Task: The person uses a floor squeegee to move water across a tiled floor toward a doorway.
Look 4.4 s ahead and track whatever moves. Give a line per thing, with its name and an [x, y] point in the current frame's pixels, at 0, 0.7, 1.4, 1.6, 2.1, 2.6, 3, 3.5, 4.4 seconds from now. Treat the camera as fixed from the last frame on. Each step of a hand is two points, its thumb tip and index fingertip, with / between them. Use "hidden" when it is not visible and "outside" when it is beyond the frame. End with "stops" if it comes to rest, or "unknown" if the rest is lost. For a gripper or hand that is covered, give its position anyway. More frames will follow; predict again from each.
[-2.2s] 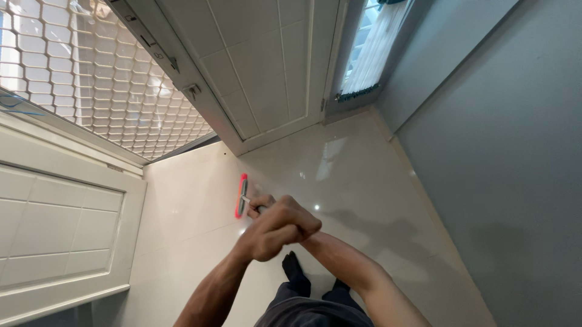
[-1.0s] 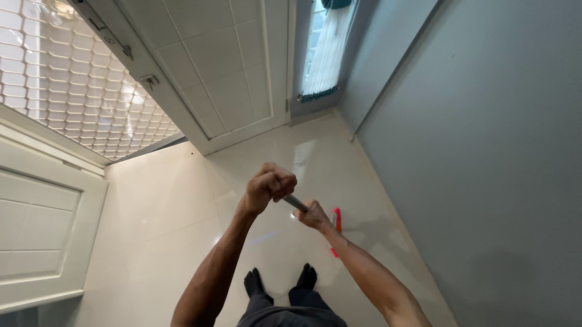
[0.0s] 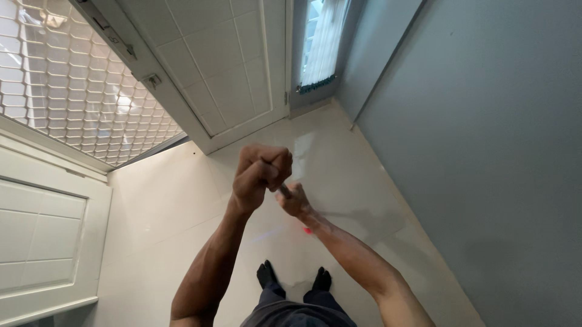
red floor broom/squeegee with long grey handle: [289, 196] [383, 226] [229, 204] [232, 203] [371, 247] [371, 254] [289, 247] [282, 230] [404, 256]
left hand: [271, 170]/[265, 183] [349, 191]/[340, 199] [273, 232]/[259, 226] [276, 232]/[263, 230] [340, 201]/[331, 210] [347, 223]/[334, 228] [293, 260]/[278, 251] [316, 266]/[301, 261] [385, 230]/[374, 239]
right hand: [280, 194]/[287, 198] [362, 220]/[372, 225] [241, 210]/[249, 213] [252, 202]/[255, 206] [359, 239]/[368, 246] [354, 246]/[364, 251] [273, 228]/[282, 232] [275, 227]/[281, 232] [381, 247]/[389, 252]

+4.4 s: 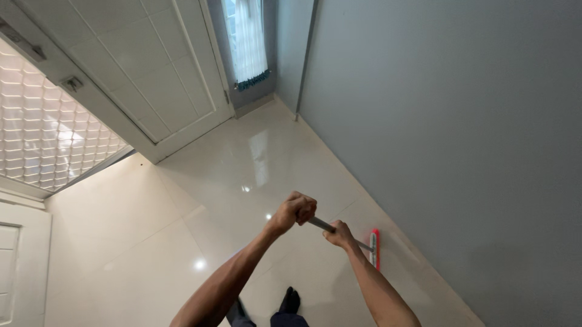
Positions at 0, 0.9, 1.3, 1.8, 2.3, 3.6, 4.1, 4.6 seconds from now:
red floor broom/squeegee with long grey handle: [338, 233] [165, 253] [290, 260] [327, 271] [202, 277] [332, 303] [188, 305] [147, 310]
left hand: [306, 206]/[296, 216] [179, 302]/[165, 292] [242, 232]/[234, 244] [288, 243]/[278, 252] [145, 282]/[134, 278] [299, 277]/[288, 288] [115, 309]/[98, 313] outside
right hand: [325, 232]/[333, 235] [188, 250]/[193, 250] [285, 247]/[298, 254] [315, 262]/[325, 267] [187, 258]/[191, 257] [319, 291]/[330, 296] [186, 276]/[201, 285] [158, 281]/[168, 284]

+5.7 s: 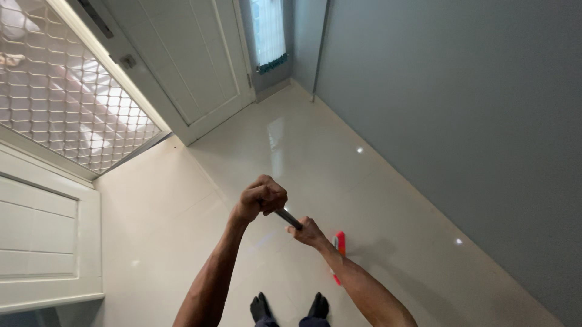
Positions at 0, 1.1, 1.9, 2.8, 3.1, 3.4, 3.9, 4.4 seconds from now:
red floor broom/squeegee with long grey handle: [306, 232] [327, 244] [292, 262] [254, 278] [329, 278] [350, 291] [253, 278] [196, 272]
left hand: [269, 197]/[258, 204] [292, 210]/[282, 220] [241, 230]/[229, 239] [209, 277]/[202, 285] [275, 227]/[269, 240] [317, 243]/[305, 255] [194, 273]/[186, 274] outside
right hand: [290, 228]/[304, 232] [316, 236]/[325, 244] [273, 249]/[289, 256] [244, 255]/[253, 263] [320, 263]/[326, 275] [337, 280]/[344, 287] [241, 254]/[250, 263] [203, 268]/[208, 272]

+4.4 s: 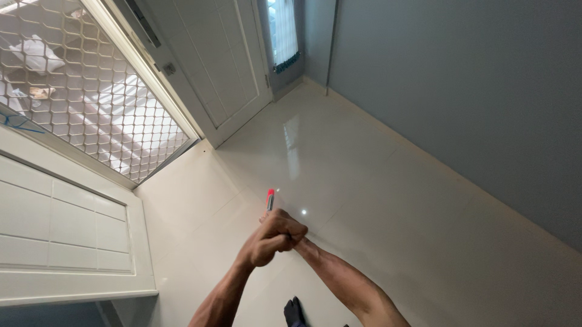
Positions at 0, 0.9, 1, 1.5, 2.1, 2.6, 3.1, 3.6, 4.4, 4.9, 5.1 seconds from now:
red floor broom/squeegee with long grey handle: [272, 218] [389, 253] [367, 248] [239, 248] [321, 264] [373, 294] [253, 258] [214, 260] [369, 315] [236, 287] [194, 267]
left hand: [285, 246]/[279, 243] [354, 215]/[348, 226] [333, 210]/[328, 221] [228, 264]/[221, 265] [274, 219]/[264, 231] [339, 244]/[329, 253] [200, 246]/[194, 250] [182, 268]/[175, 264] [338, 271]/[328, 278] [196, 289]/[184, 284] [189, 315]/[179, 302]
right hand: [266, 227]/[272, 231] [366, 249]/[378, 255] [346, 244]/[359, 250] [236, 229]/[244, 244] [311, 253]/[323, 263] [353, 284]/[365, 295] [246, 243]/[253, 250] [217, 241]/[222, 245] [353, 301]/[362, 311] [235, 271]/[235, 271] [206, 266]/[210, 268]

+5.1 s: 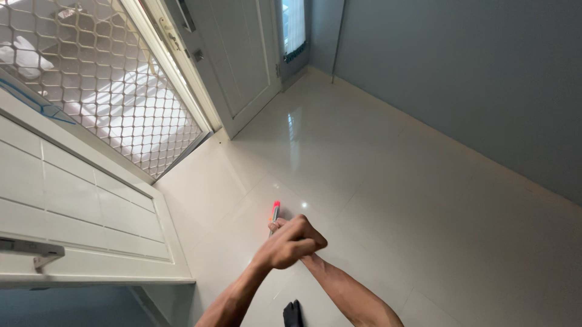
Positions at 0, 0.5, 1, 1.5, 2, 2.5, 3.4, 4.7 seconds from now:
red floor broom/squeegee with long grey handle: [278, 224] [341, 239] [410, 282] [324, 259] [263, 234] [340, 298] [294, 277] outside
left hand: [309, 250]/[295, 241] [341, 216]/[330, 218] [380, 227]/[374, 233] [286, 219]/[275, 226] [256, 280]/[248, 265] [298, 253]/[287, 259] [250, 243]/[239, 247] [336, 271]/[326, 278]
right hand: [274, 232]/[277, 234] [322, 228]/[330, 237] [383, 278]/[398, 287] [309, 248]/[318, 258] [258, 239]/[260, 240] [324, 284]/[336, 293] [287, 259]/[295, 267] [351, 325]/outside

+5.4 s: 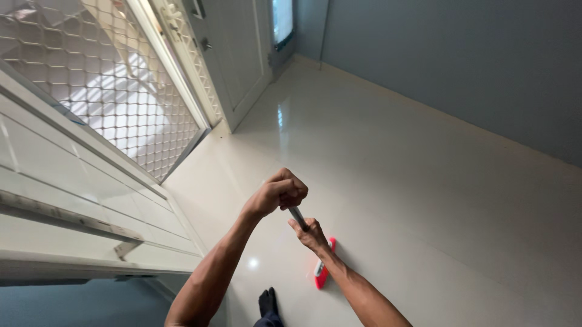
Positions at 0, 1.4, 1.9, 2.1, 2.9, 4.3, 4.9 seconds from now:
red floor broom/squeegee with long grey handle: [309, 233] [382, 298] [307, 262] [266, 253] [335, 259] [293, 221] [429, 254]
left hand: [291, 192]/[276, 194] [361, 235]/[349, 242] [293, 222]/[278, 229] [272, 251]/[257, 243] [313, 228]/[302, 236] [331, 259]/[318, 245] [397, 204]/[388, 211]
right hand: [291, 221]/[305, 232] [370, 292]/[376, 301] [287, 241]/[300, 255] [259, 233]/[257, 226] [311, 250]/[324, 256] [285, 228]/[294, 233] [404, 246]/[413, 257]

